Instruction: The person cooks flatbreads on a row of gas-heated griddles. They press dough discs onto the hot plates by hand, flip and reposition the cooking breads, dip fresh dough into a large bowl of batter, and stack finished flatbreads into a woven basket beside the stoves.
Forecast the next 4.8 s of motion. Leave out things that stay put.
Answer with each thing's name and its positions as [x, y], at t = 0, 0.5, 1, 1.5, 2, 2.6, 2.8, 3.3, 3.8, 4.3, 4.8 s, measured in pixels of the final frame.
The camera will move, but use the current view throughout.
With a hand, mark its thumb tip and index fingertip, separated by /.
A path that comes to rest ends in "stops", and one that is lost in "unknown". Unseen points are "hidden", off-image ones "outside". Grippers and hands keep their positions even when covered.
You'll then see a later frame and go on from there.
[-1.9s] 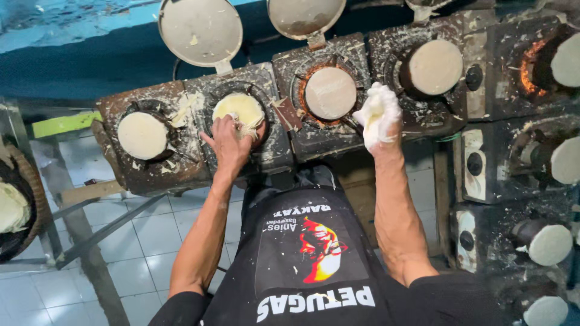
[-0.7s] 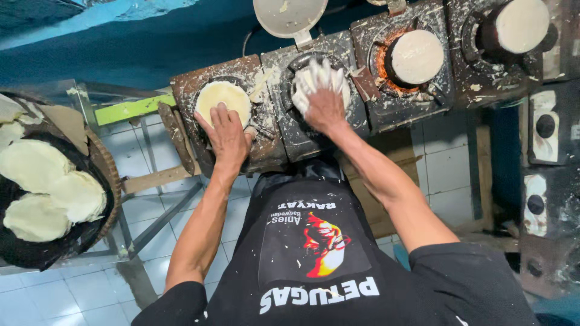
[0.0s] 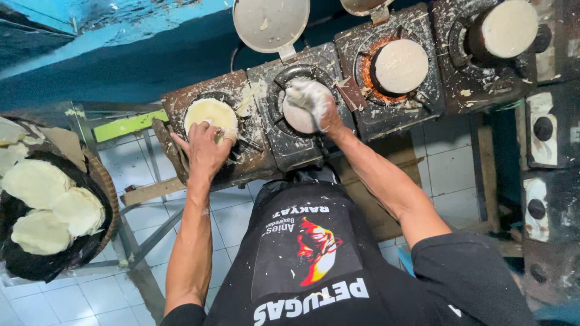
sticky white dough lump: [306, 96] [310, 88] [342, 86] [351, 95] [311, 130] [215, 175] [217, 181] [241, 131] [238, 110] [220, 120] [228, 118]
stack of thin round flatbreads: [210, 120] [209, 121] [209, 122] [202, 122] [132, 147] [35, 181] [36, 180] [35, 187] stops
left hand: [229, 139]/[219, 132] [239, 123]/[219, 121] [242, 126]/[220, 123] [210, 127]/[205, 125] [109, 166]/[107, 148] [30, 191]/outside [37, 188]/outside [94, 169]/[65, 161] [165, 145]/[187, 131] [169, 148]/[190, 134] [167, 151]/[187, 137]
right hand: [296, 104]/[290, 97] [293, 103]/[300, 82] [364, 60]/[339, 62] [358, 79]/[337, 87] [315, 105]/[297, 112] [214, 154]/[205, 156] [207, 173]/[206, 162] [229, 127]/[230, 123] [216, 134]/[223, 126] [210, 135]/[210, 122] [208, 132]/[201, 118]

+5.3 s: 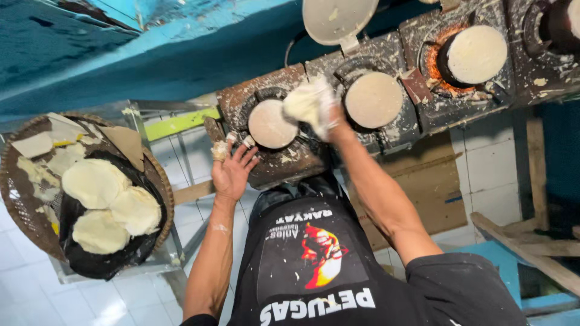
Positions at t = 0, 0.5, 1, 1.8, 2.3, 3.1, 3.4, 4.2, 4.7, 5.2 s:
sticky white dough lump: [308, 102] [323, 101] [494, 237] outside outside outside outside outside outside outside
left hand: [219, 151]/[233, 138] [222, 164]/[219, 152] [414, 181]/[419, 174] outside outside outside outside outside outside outside
right hand: [335, 81]/[316, 82] [337, 97]/[328, 96] [526, 230]/[499, 208] outside outside outside outside outside outside outside

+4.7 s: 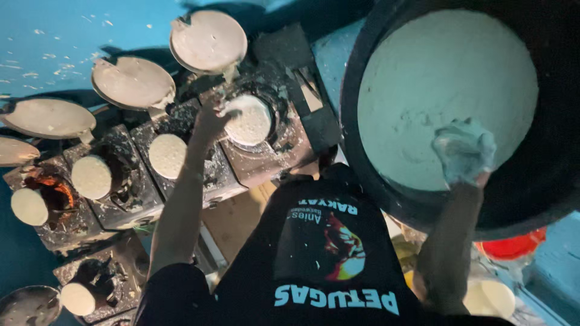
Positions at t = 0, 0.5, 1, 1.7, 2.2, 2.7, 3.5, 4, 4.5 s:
sticky white dough lump: [462, 147] [431, 129] [248, 102] [250, 119] [238, 136] [215, 119] [238, 120] [162, 138] [172, 145]
stack of thin round flatbreads: [246, 120] [227, 149] [166, 153] [169, 151] [167, 153] [163, 151] [146, 145] [64, 181] [69, 181]
left hand: [237, 109]/[227, 89] [205, 150]/[196, 135] [158, 158]/[131, 147] [196, 167]/[180, 152] [199, 170]/[179, 153] [188, 161]/[177, 156] [153, 157]/[143, 148] [83, 181]/[79, 173] [97, 196]/[89, 178]
right hand: [497, 148]/[482, 126] [468, 122]/[455, 94] [242, 107]/[242, 106] [247, 138]/[253, 135] [235, 151]/[239, 145] [214, 138]/[215, 130] [238, 108]/[233, 101] [157, 155]/[150, 145] [165, 174]/[165, 163]

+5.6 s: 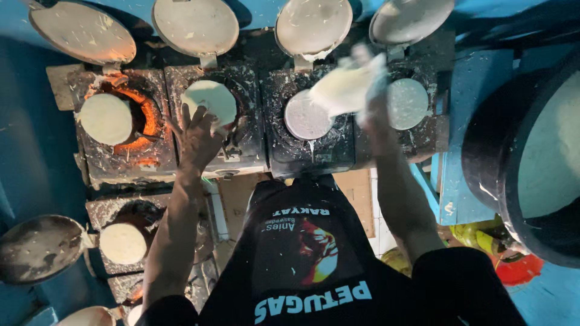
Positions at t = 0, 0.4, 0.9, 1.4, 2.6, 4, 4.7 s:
sticky white dough lump: [349, 86] [359, 106] [327, 110] [201, 97] [210, 104] [258, 93] [99, 116]
stack of thin round flatbreads: [208, 104] [207, 105] [199, 96] [66, 214] [108, 246] [108, 246] [115, 242]
left hand: [225, 129]/[216, 110] [231, 131]/[215, 104] [192, 114]/[182, 96] [88, 228]/[71, 224] [126, 163]/[105, 143] [71, 120]/[63, 106] [132, 253]/[115, 244]
right hand: [348, 88]/[341, 72] [373, 85]/[355, 80] [330, 99]/[312, 97] [201, 110]/[191, 103] [210, 117]/[207, 111] [256, 84]/[260, 84] [105, 142]/[94, 134]

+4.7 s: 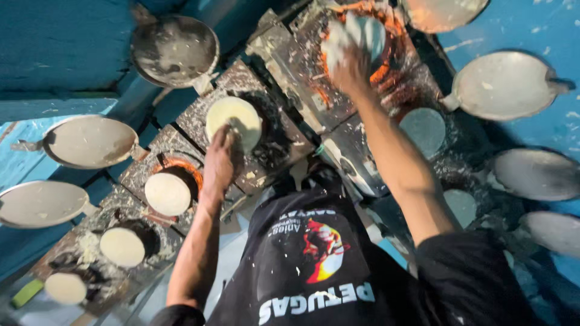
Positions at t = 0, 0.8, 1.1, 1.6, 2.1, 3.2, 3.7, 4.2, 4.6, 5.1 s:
sticky white dough lump: [352, 38] [360, 43] [347, 33] [402, 44] [367, 99] [233, 114] [233, 117] [228, 119] [266, 85] [264, 114]
stack of thin round flatbreads: [233, 124] [234, 125] [233, 123] [232, 125] [218, 114] [170, 181] [168, 183] [166, 182] [162, 183] [156, 180]
left hand: [237, 148]/[236, 128] [252, 154]/[241, 135] [249, 149]/[239, 131] [246, 159]/[240, 133] [205, 124]/[205, 110] [187, 201]/[177, 192] [193, 206]/[178, 192] [202, 180]/[175, 180] [194, 183]/[172, 183] [166, 192]/[158, 190]
right hand: [325, 54]/[327, 39] [353, 46]/[367, 21] [324, 43]/[332, 14] [445, 14]/[408, 5] [395, 75]/[368, 73] [225, 132]/[221, 115] [219, 122]/[215, 103] [214, 119]/[212, 97] [274, 56]/[266, 63] [260, 90]/[244, 96]

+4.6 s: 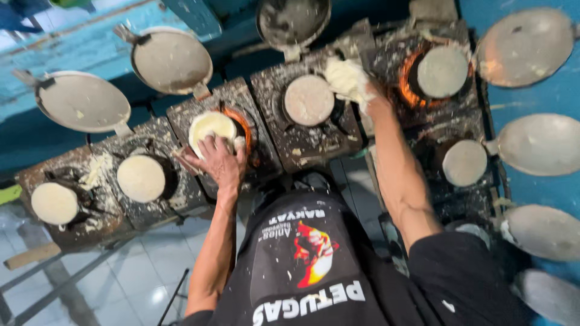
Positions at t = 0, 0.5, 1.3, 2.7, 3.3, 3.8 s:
sticky white dough lump: [347, 80] [346, 100] [219, 138] [227, 129] [209, 170] [146, 168]
stack of thin round flatbreads: [212, 133] [207, 128] [139, 173] [146, 174] [110, 163] [46, 199]
left hand: [242, 144]/[222, 136] [214, 142]/[206, 138] [154, 199]/[143, 189] [150, 209]/[148, 188] [98, 178]/[94, 167] [60, 221]/[52, 209]
right hand: [371, 56]/[354, 61] [357, 76]/[333, 79] [214, 158]/[201, 144] [215, 130]/[211, 120] [211, 149]/[198, 155] [147, 188]/[131, 172]

